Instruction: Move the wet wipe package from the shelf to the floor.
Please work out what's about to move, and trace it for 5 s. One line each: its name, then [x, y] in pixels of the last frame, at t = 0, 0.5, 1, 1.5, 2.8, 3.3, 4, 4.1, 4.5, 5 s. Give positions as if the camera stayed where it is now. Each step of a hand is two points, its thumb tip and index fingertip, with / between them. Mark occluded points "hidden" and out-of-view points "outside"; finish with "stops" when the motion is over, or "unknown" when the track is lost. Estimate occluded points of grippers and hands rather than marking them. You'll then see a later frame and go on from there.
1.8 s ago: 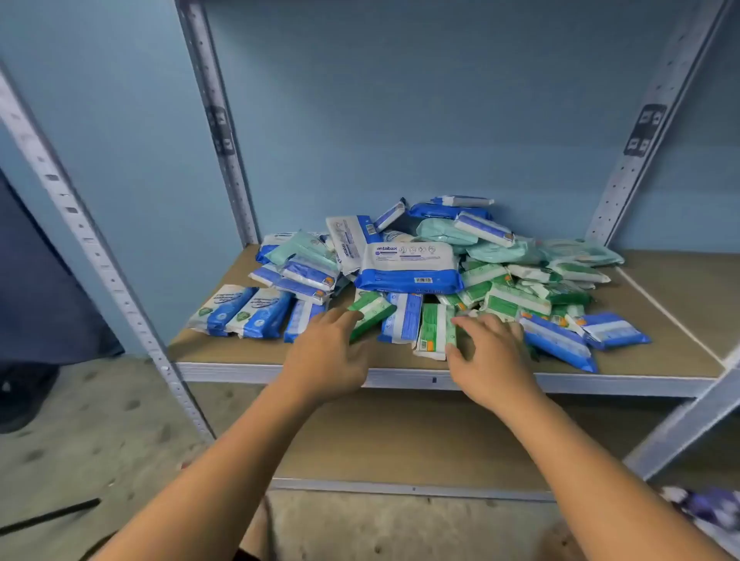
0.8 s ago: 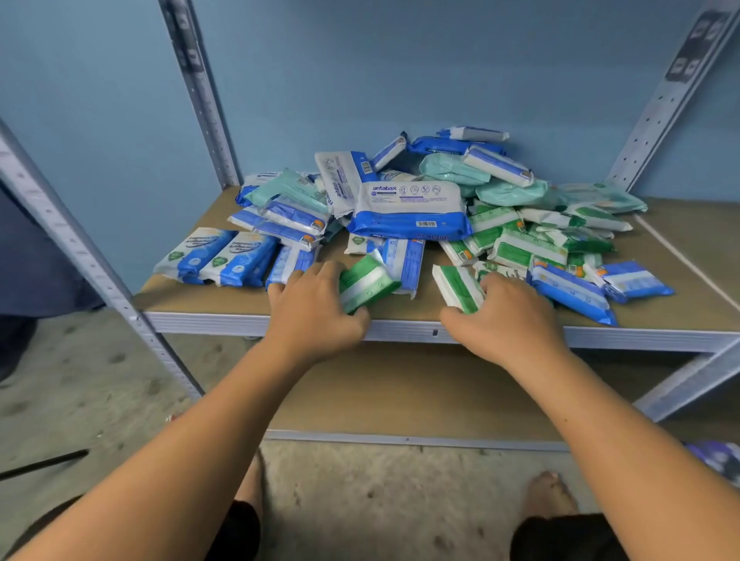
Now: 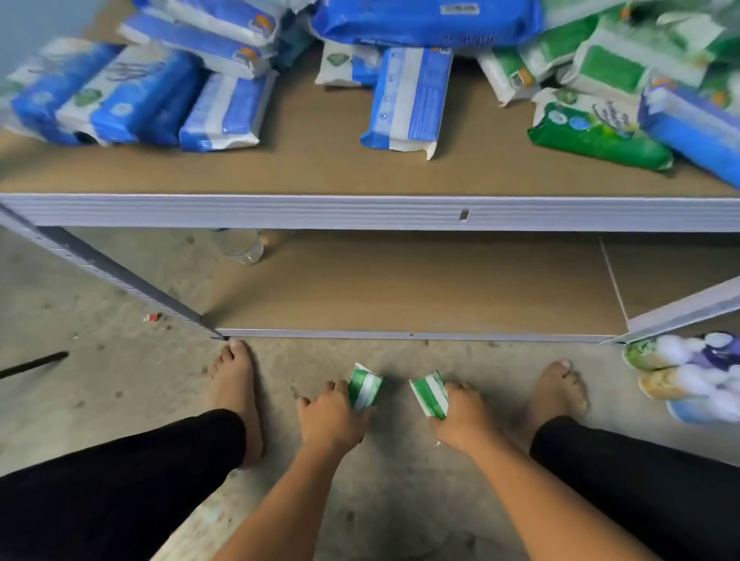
pair of small blue wipe packs: [408, 99] [408, 99] [408, 99] [418, 81] [391, 69] [422, 64] [419, 53] [418, 91] [408, 314] [413, 437]
small blue wipe pack with white stripe: [694, 130] [694, 130] [694, 130] [686, 126] [622, 89] [582, 106] [574, 110] [574, 118] [620, 280] [495, 445]
dark green wipe pack: [599, 130] [599, 130] [599, 130] [599, 130] [599, 130] [551, 139] [578, 189] [574, 199] [603, 323] [499, 479]
large blue and white Antabax wipe pack: [428, 21] [428, 21] [428, 21] [428, 21] outside [443, 50] stops
left hand: [372, 401]/[348, 393] [375, 400]/[351, 388] [396, 332]/[379, 312] [470, 121]/[458, 105] [386, 88]/outside [447, 73]/[398, 36] [416, 86]/[374, 73] [408, 122]/[366, 107] [391, 347]/[339, 317] [411, 471]/[393, 451]
right hand: [426, 420]/[442, 397] [418, 410]/[436, 392] [447, 340]/[450, 337] [729, 173]/[716, 127] [619, 118]/[647, 81] [577, 146]/[613, 85] [550, 167]/[601, 147] [546, 177]/[604, 155] [584, 328]/[642, 320] [479, 472]/[506, 470]

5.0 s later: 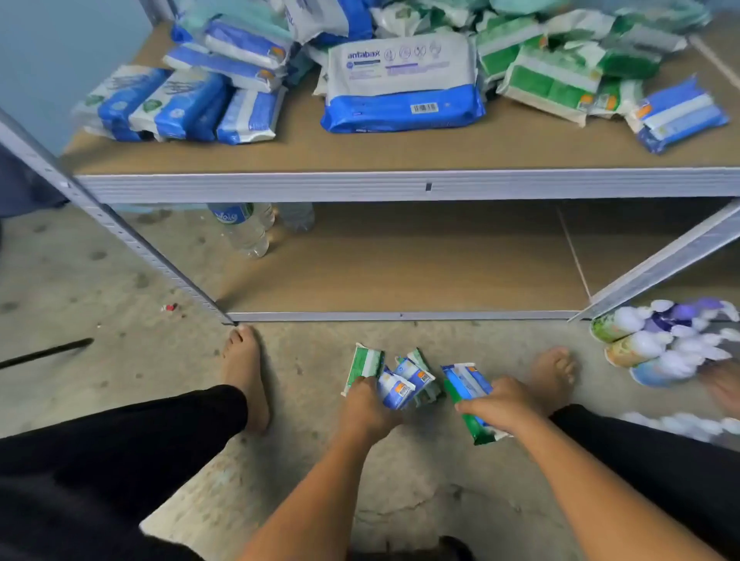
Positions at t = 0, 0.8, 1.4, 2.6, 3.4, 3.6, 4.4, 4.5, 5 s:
pair of small blue wipe packs: [401, 384] [386, 393] [377, 391] stops
dark green wipe pack: [476, 422] [446, 438] stops
pair of small green and white wipe packs: [550, 84] [550, 84] [550, 84] [567, 85] [525, 36] [533, 44] [554, 45] [558, 45] [596, 79]
small blue wipe pack with white stripe: [678, 116] [678, 116] [678, 116] [690, 88] [669, 54] [664, 61] [695, 90] [699, 94] outside
small green and white wipe pack: [616, 98] [616, 98] [616, 98] [616, 98] [609, 94] [608, 93] [640, 99] [646, 102] [708, 141]
left hand: [401, 414]/[385, 398] [402, 381]/[372, 352] [424, 328]/[406, 303] [565, 104]/[573, 25] [532, 48]/[490, 10] [545, 65]/[498, 18] [554, 80]/[508, 66] [550, 84]/[510, 66] [555, 131]/[524, 94]
right hand: [457, 409]/[480, 409] [452, 392]/[481, 384] [467, 333]/[482, 326] [651, 86]/[662, 97] [608, 78]/[642, 97] [602, 81]/[648, 109] [642, 125]/[682, 129] [653, 127]/[695, 128] [700, 171]/outside

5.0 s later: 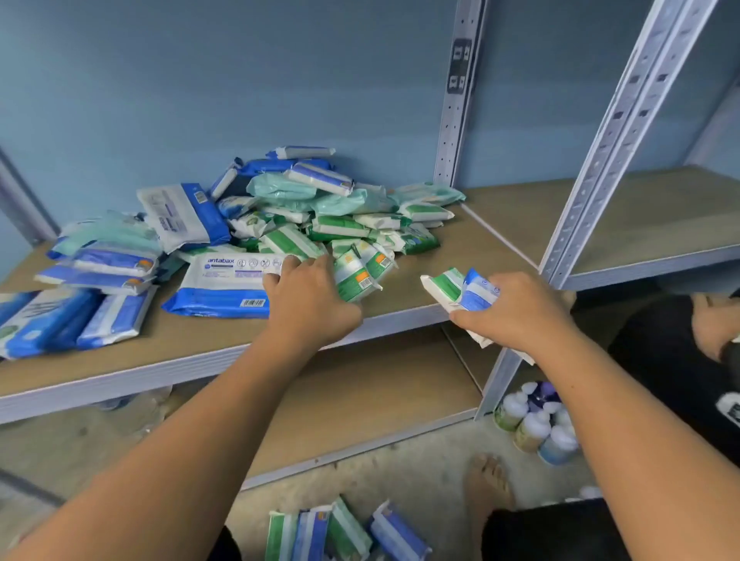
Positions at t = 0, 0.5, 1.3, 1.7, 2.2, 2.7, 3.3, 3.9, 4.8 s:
pair of small green and white wipe packs: [362, 270] [347, 513] outside outside outside stops
small blue wipe pack with white stripe: [478, 293] [443, 512] [417, 560] [417, 554] [426, 558] stops
small green and white wipe pack: [447, 291] [423, 527] outside stops
blue and white wipe pack with green logo: [46, 320] [46, 320] [46, 320] [46, 320] [46, 320] [46, 320] [30, 319] [38, 343] [208, 559]
small blue wipe pack with white stripe: [117, 317] [117, 317] [117, 317] [117, 317] [117, 317] [117, 317] [107, 314] [119, 351] [296, 528]
left hand: [359, 297]/[334, 274] [330, 554]/[320, 511] outside/[331, 554] outside/[338, 546] [290, 479]/[282, 445] outside [63, 329]/[27, 327] [66, 370]/[30, 349] outside
right hand: [454, 309]/[488, 308] [420, 548]/[456, 539] outside outside/[425, 521] [331, 468]/[332, 446] [141, 352]/[129, 342] [86, 331]/[121, 331] [115, 382]/[156, 337] [301, 550]/[317, 536]

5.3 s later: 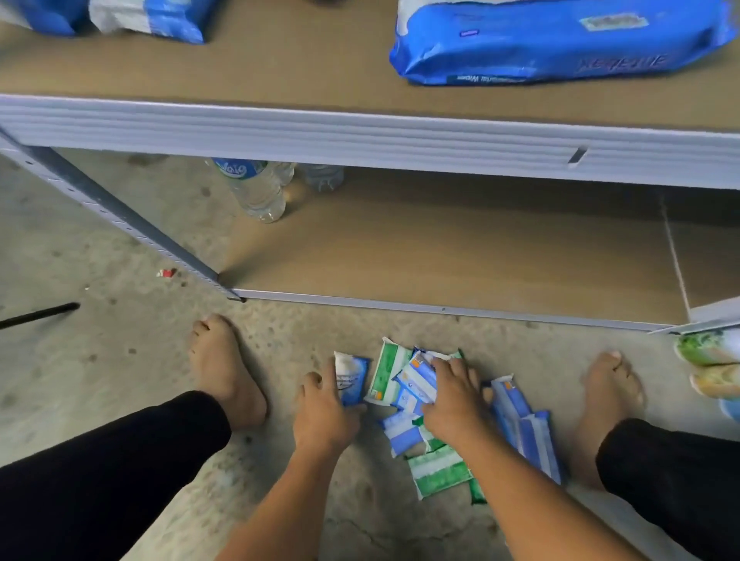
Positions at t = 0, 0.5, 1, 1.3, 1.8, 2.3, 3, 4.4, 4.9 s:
blue and white wipe pack with green logo: outside outside outside outside outside outside outside [376, 435] [381, 459]
blue and white wipe pack with green logo: [156, 16] [156, 16] [156, 16] [156, 16] [156, 16] outside outside [459, 466] [467, 484]
left hand: [364, 405]/[333, 366] [343, 360]/[329, 344] [218, 215]/[213, 173] [3, 38]/outside outside outside [95, 17]/outside [380, 460]/[369, 418] [374, 442]/[365, 409]
right hand: [424, 403]/[433, 359] [424, 387]/[426, 338] [328, 271]/[309, 191] [259, 87]/[215, 22] [176, 12]/outside [144, 1]/outside [188, 40]/[260, 13] [467, 490]/[464, 435] [468, 453]/[465, 414]

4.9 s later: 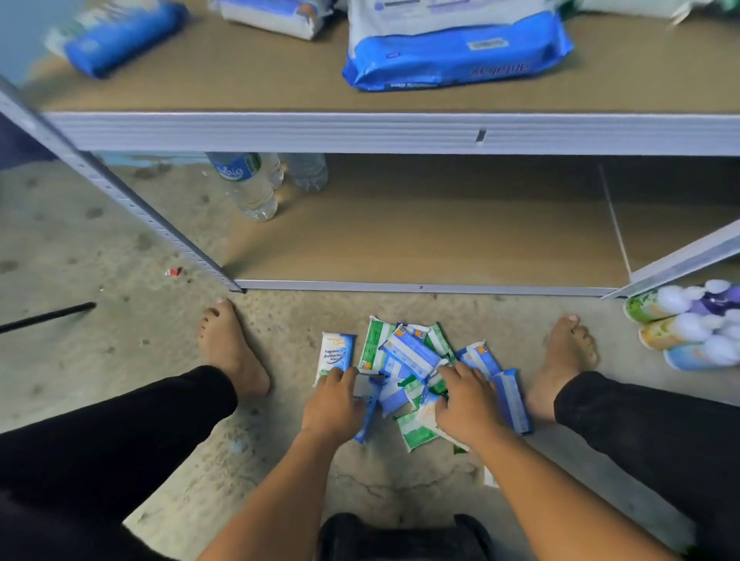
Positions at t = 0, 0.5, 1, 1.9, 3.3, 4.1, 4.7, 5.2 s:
blue and white wipe pack with green logo: [118, 35] [118, 35] [118, 35] [166, 30] outside [425, 249] [419, 306] [401, 304]
small blue wipe pack with white stripe: outside outside outside outside outside [583, 235] [493, 313] [485, 322]
small blue wipe pack with white stripe: [272, 14] [272, 14] [272, 14] hidden [300, 30] [445, 274] [431, 320] [425, 299]
small green and white wipe pack: outside outside outside outside outside [529, 260] [477, 320] [464, 305]
left hand: [362, 396]/[354, 371] [282, 212]/[287, 206] [146, 25]/[155, 2] [151, 48]/[114, 25] [280, 23]/[227, 0] [428, 286]/[403, 231] [422, 325]/[402, 303] [408, 317]/[384, 295]
right hand: [442, 397]/[440, 368] [358, 222]/[341, 201] [271, 18]/outside [263, 21]/outside outside [551, 283]/[583, 292] [487, 337]/[506, 332] [476, 333]/[501, 325]

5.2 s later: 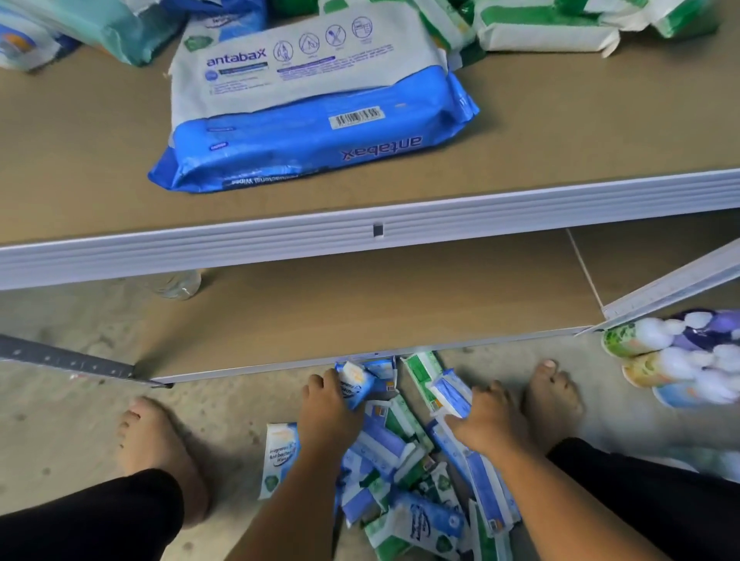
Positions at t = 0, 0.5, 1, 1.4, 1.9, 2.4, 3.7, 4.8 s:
blue and white wipe pack with green logo: [354, 383] [346, 398] [321, 428] stops
small blue wipe pack with white stripe: [452, 393] [452, 405] [459, 421] stops
blue and white wipe pack with green logo: [222, 28] [222, 28] [222, 28] [222, 28] [224, 31] [191, 26] [328, 448] [342, 473]
small green and white wipe pack: outside outside outside outside outside outside [451, 451] [440, 494]
left hand: [362, 400]/[333, 374] [354, 406]/[341, 376] [352, 358]/[361, 309] [214, 180]/[261, 127] outside/[183, 51] [197, 28]/[153, 50] [325, 500]/[295, 471] [343, 478]/[337, 455]
right hand: [442, 410]/[471, 392] [447, 420]/[458, 379] [467, 345]/[467, 296] [526, 122]/[512, 79] outside outside [441, 473]/[507, 475] [434, 479]/[448, 460]

